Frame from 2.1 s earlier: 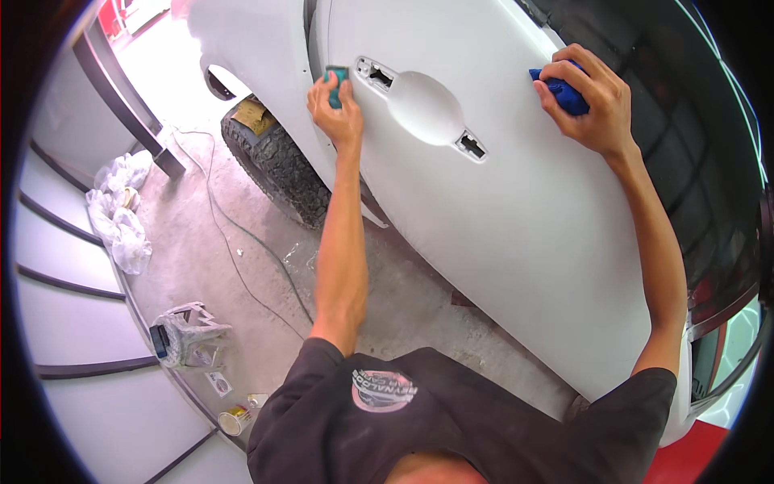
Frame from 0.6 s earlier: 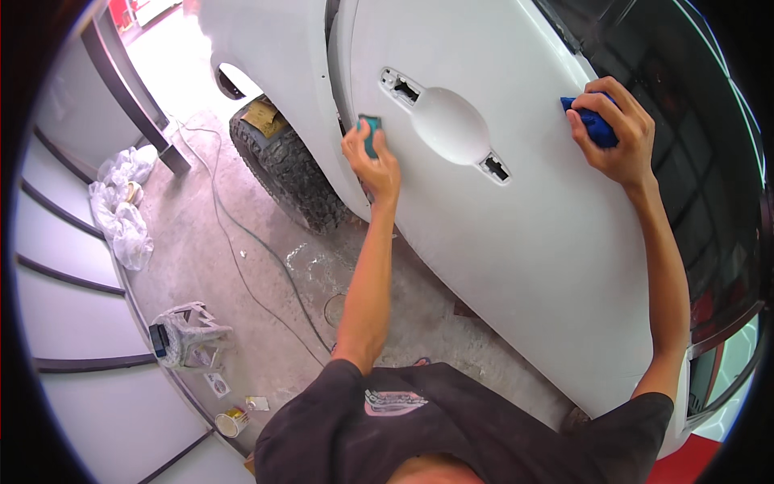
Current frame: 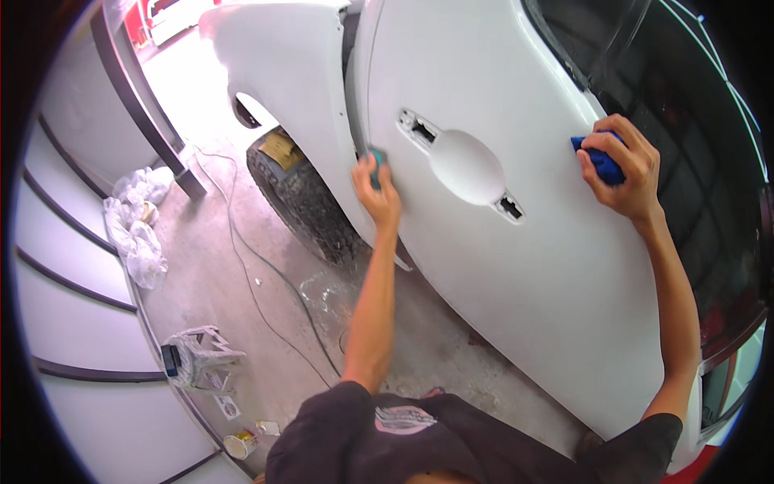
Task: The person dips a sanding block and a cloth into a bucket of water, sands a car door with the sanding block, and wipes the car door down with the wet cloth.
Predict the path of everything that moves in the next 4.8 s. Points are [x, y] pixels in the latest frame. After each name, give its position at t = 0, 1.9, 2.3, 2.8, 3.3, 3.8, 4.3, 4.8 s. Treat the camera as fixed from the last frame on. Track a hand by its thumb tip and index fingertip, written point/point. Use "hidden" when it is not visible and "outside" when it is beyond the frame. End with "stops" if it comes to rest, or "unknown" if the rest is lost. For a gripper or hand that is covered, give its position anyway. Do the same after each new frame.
teal sanding block: [375, 169] [389, 164] [395, 164] [378, 147] [373, 143] [422, 189] [365, 122] [368, 131]
left hand: [379, 158]/[370, 150] [395, 152]/[384, 149] [404, 160]/[392, 154] [386, 137]/[374, 132] [385, 139]/[371, 135] [428, 177]/[413, 171] [373, 116]/[364, 113] [378, 126]/[368, 122]

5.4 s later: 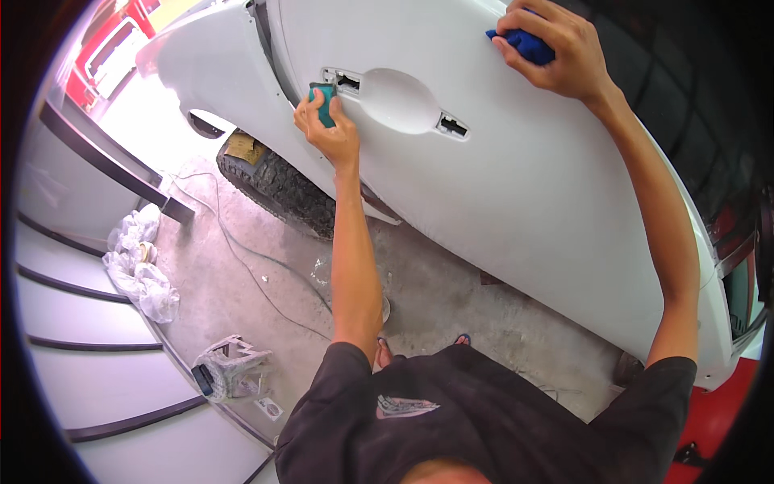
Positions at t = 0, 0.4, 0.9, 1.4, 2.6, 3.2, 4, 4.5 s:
teal sanding block: [323, 105] [311, 105] [381, 141] [308, 115] [340, 131] [390, 143] [380, 147] [444, 173]
blue cloth: [527, 46] [524, 44] [531, 51] [527, 47] [496, 49] [430, 63] [528, 38] [535, 47]
left hand: [339, 98]/[323, 92] [324, 100]/[312, 95] [391, 136]/[381, 131] [321, 107]/[312, 108] [348, 120]/[339, 129] [401, 133]/[386, 137] [392, 137]/[374, 139] [452, 163]/[437, 160]
right hand: [505, 46]/[511, 32] [500, 46]/[506, 33] [510, 52]/[516, 39] [505, 47]/[510, 35] [476, 61]/[489, 49] [442, 63]/[443, 54] [513, 49]/[522, 36] [521, 51]/[528, 43]

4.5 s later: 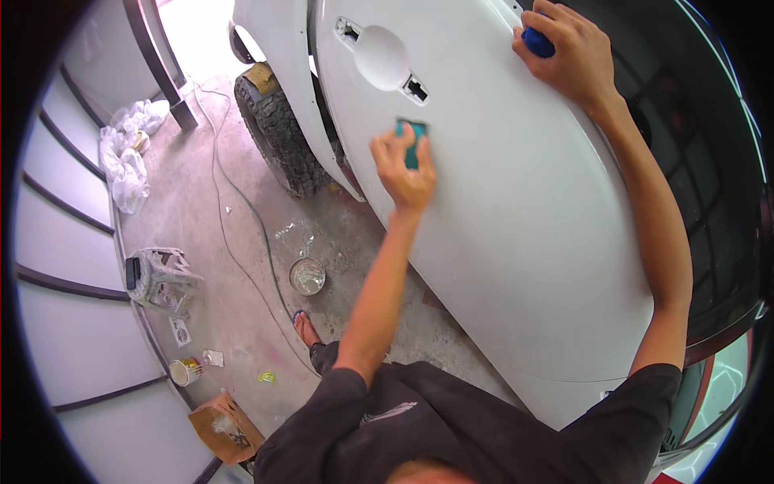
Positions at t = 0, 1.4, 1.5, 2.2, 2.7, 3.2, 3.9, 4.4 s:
teal sanding block: [411, 144] [364, 102] [387, 125] [399, 139] [357, 101] [434, 161] [414, 131] [351, 85]
blue cloth: [538, 42] [538, 34] [539, 36] [546, 38] [541, 28] [548, 40] [546, 34] [563, 32]
left hand: [423, 137]/[409, 129] [384, 97]/[371, 98] [388, 109]/[374, 109] [407, 122]/[396, 117] [368, 95]/[358, 95] [446, 150]/[432, 134] [421, 131]/[412, 117] [363, 78]/[350, 78]
right hand: [523, 42]/[532, 37] [521, 34]/[532, 28] [521, 37]/[530, 31] [530, 39]/[542, 36] [524, 31]/[536, 27] [529, 41]/[542, 36] [525, 35]/[538, 31] [546, 31]/[558, 30]

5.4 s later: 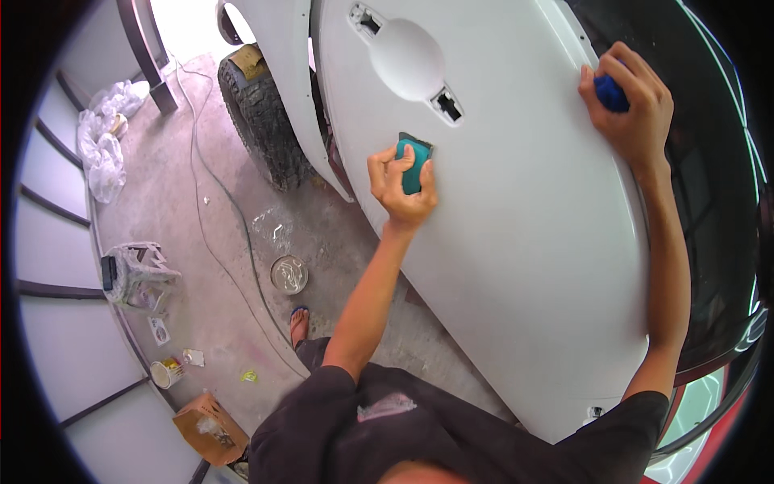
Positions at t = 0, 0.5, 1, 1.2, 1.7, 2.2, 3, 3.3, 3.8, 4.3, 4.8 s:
teal sanding block: [412, 163] [338, 91] [312, 69] [376, 133] [375, 112] [324, 62] [373, 132] [469, 233] [442, 170] [446, 155] [481, 160]
blue cloth: [612, 93] [615, 92] [618, 96] [623, 104] [611, 93] [583, 68] [552, 68] [539, 72] [477, 108] [459, 108] [594, 94]
left hand: [417, 141]/[405, 142] [347, 85]/[336, 84] [321, 69]/[315, 71] [381, 118]/[370, 117] [386, 108]/[375, 105] [333, 53]/[323, 52] [388, 122]/[371, 118] [487, 233]/[469, 214] [452, 161]/[433, 149] [465, 150]/[442, 144] [500, 162]/[477, 145]
right hand: [583, 68]/[602, 78] [587, 70]/[605, 78] [589, 73]/[609, 83] [597, 78]/[615, 89] [585, 69]/[603, 78] [563, 59]/[578, 63] [531, 66]/[540, 25] [537, 77]/[538, 60] [470, 94]/[502, 104] [450, 109]/[464, 105] [567, 77]/[585, 85]

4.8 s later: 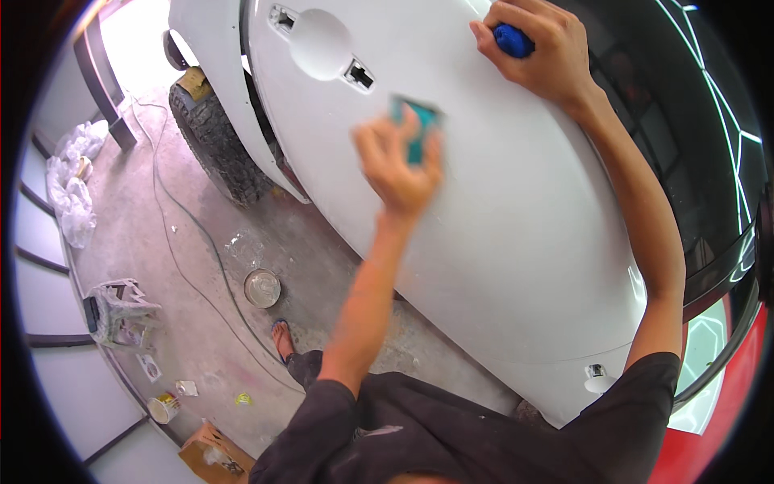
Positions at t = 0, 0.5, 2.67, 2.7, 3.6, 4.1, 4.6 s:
teal sanding block: [416, 131] [325, 119] [304, 129] [305, 132] [254, 81] [252, 77] [291, 121]
blue cloth: [513, 40] [499, 31] [571, 59] [572, 61] [572, 53] [564, 49] [557, 47]
left hand: [436, 129]/[410, 117] [348, 112]/[329, 111] [292, 99]/[282, 106] [302, 108]/[290, 115] [267, 75]/[262, 88] [265, 66]/[258, 77] [303, 110]/[291, 118]
right hand: [482, 30]/[502, 33] [466, 26]/[486, 29] [534, 38]/[547, 42] [535, 39]/[547, 43] [533, 37]/[545, 38] [523, 32]/[535, 36] [518, 32]/[530, 35]

